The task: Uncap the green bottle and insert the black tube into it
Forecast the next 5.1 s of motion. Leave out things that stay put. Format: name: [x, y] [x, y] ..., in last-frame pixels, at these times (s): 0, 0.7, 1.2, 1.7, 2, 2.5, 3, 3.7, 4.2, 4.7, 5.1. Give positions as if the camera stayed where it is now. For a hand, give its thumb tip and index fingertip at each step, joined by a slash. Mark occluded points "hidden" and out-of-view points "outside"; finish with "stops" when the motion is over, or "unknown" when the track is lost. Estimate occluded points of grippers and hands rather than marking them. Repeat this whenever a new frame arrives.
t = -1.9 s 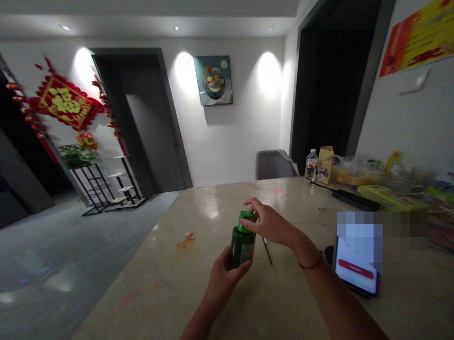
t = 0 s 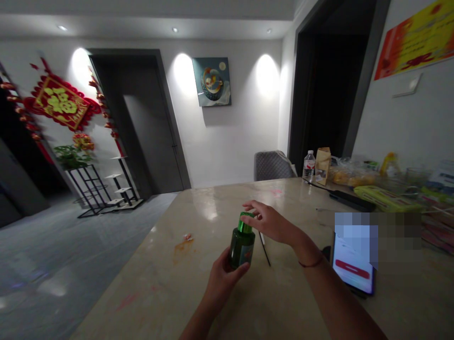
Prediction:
shiny green bottle cap: [246, 222] [247, 221] [247, 221] [247, 221] [246, 221] [251, 210] [282, 222] [283, 232] [281, 226] [284, 228] [288, 229]
right hand: [242, 219]/[240, 209] [240, 216]/[242, 210] [241, 218]/[240, 205] [249, 220]/[240, 211] [242, 218]/[244, 207] [254, 209]/[250, 202] [282, 226]/[282, 226] [288, 241]/[281, 227] [285, 235]/[278, 224] unknown

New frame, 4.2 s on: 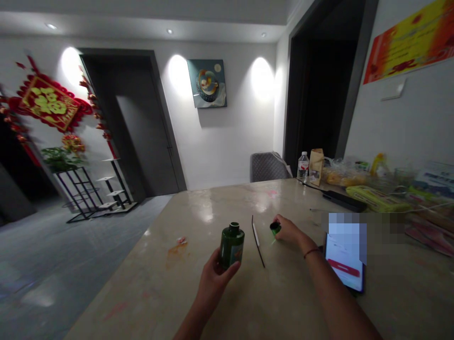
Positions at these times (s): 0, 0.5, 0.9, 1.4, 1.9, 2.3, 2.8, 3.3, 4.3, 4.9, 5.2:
dark green glass bottle: [232, 246] [233, 246] [232, 247] [232, 247] [231, 241] [240, 231] [238, 239] stops
short white stick: [256, 235] [256, 235] [256, 235] hidden hidden hidden hidden hidden [256, 233] [252, 217] [244, 212]
left hand: [239, 262]/[232, 247] [239, 262]/[231, 247] [239, 262]/[231, 248] [240, 263]/[232, 248] [236, 261]/[226, 241] [225, 260]/[221, 245] [227, 262]/[225, 244] [233, 260]/[230, 241] stops

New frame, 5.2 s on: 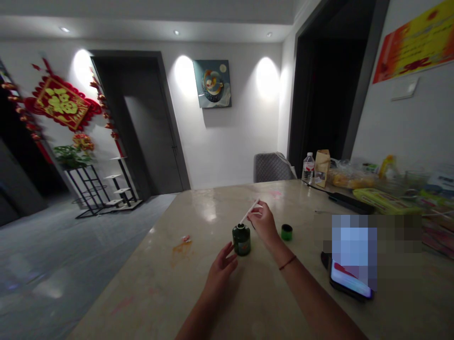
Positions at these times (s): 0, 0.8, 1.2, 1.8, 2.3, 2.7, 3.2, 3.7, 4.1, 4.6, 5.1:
thin black tube: hidden hidden hidden [263, 240] [261, 237] [259, 205] [248, 211] [243, 219] [242, 218] stops
short white stick: [249, 212] [240, 227] [240, 226] [240, 226] [240, 226] [240, 226] [240, 226] hidden hidden hidden hidden
left hand: [236, 261]/[232, 243] [240, 262]/[235, 243] [239, 262]/[234, 243] [239, 262]/[234, 244] [239, 261]/[235, 244] [239, 261]/[234, 244] [239, 261]/[235, 244] [238, 261]/[233, 244] [237, 260]/[232, 244] [231, 265]/[230, 243] [219, 256]/[218, 244]
right hand: [249, 213]/[254, 202] [243, 222]/[241, 223] [244, 220]/[242, 217] [264, 239]/[260, 238] [257, 229]/[256, 225] [258, 207]/[257, 203] [248, 215]/[248, 212] [243, 222]/[242, 225] [246, 221]/[242, 222] [233, 238]/[240, 225] [235, 239]/[239, 223]

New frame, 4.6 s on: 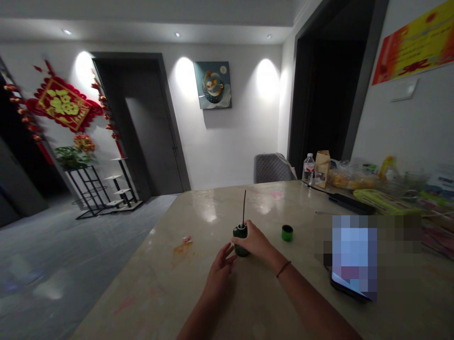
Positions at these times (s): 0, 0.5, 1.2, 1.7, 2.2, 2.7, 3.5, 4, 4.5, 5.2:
dark green glass bottle: [241, 241] [240, 238] [241, 222] [242, 219] [240, 219] [239, 216] stops
thin black tube: [243, 218] [242, 216] [240, 205] [241, 201] [242, 200] [239, 199] [240, 197] [240, 197] [238, 198] [242, 183]
left hand: [233, 266]/[231, 244] [220, 257]/[220, 244] [218, 259]/[222, 248] [221, 262]/[226, 249] [222, 260]/[227, 252] [223, 261]/[227, 253] [224, 248]/[223, 258] [216, 243]/[221, 219] [229, 263]/[223, 286] [230, 263]/[226, 286]
right hand: [234, 239]/[241, 225] [236, 239]/[240, 223] [236, 227]/[241, 219] [240, 228]/[243, 215] [238, 230]/[243, 215] [238, 227]/[245, 211] [253, 229]/[253, 219] [256, 233]/[239, 217] [238, 202]/[241, 202] [242, 187]/[242, 189]

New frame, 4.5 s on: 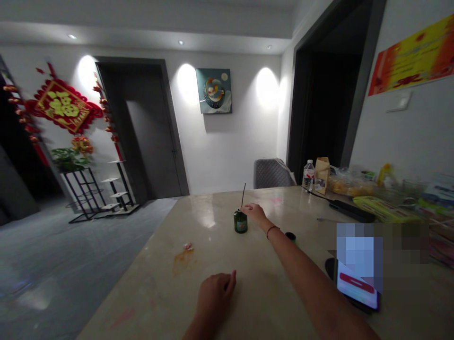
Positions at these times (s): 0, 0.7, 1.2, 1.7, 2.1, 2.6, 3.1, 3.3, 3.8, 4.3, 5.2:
dark green glass bottle: [240, 222] [240, 222] [240, 222] [240, 222] [240, 222] [240, 222] [240, 223] [238, 229] [234, 265] stops
shiny green bottle cap: [290, 239] [290, 239] [290, 239] [291, 241] [253, 207] [239, 206] [241, 209] [239, 213] [235, 244] stops
thin black tube: [242, 204] [247, 190] [263, 221] [272, 248] stops
short white stick: hidden [243, 202] [266, 234] [264, 260] stops
left hand: [234, 272]/[228, 297] [234, 272]/[230, 296] [237, 273]/[232, 296] [236, 272]/[232, 294] [236, 272]/[232, 295] [235, 272]/[232, 294] [235, 271]/[233, 293] [234, 270]/[233, 289] [237, 278]/[230, 254] stops
right hand: [241, 209]/[244, 208] [245, 193]/[245, 195] [260, 217]/[263, 217] [271, 232]/[275, 228] [254, 215]/[253, 212] [237, 211]/[240, 206] [237, 222]/[241, 214] [236, 229]/[239, 220] [236, 268]/[233, 254] [248, 225]/[234, 227] [241, 239]/[241, 223]

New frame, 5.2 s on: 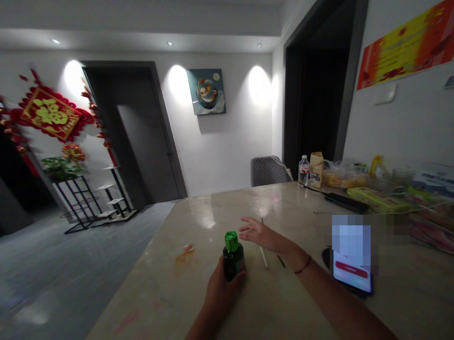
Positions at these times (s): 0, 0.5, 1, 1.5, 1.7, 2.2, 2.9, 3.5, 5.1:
dark green glass bottle: [234, 263] [239, 252] [248, 247] [248, 247] [248, 247] [248, 248] [247, 247] [247, 234] hidden
shiny green bottle cap: [231, 241] [239, 233] [246, 230] [246, 230] [246, 230] [247, 229] [245, 230] [248, 216] [243, 241]
left hand: [241, 273]/[231, 252] [241, 271]/[230, 248] [207, 238]/[204, 249] [224, 242]/[229, 272] [229, 241]/[233, 270] [234, 258]/[230, 279] [231, 257]/[229, 277] [227, 252]/[231, 253] unknown
right hand: [239, 236]/[239, 221] [232, 245]/[235, 236] [259, 211]/[266, 217] [277, 220]/[282, 247] [275, 218]/[280, 246] [247, 238]/[250, 227] [241, 238]/[244, 234] [242, 224]/[244, 220] [235, 240]/[240, 237]

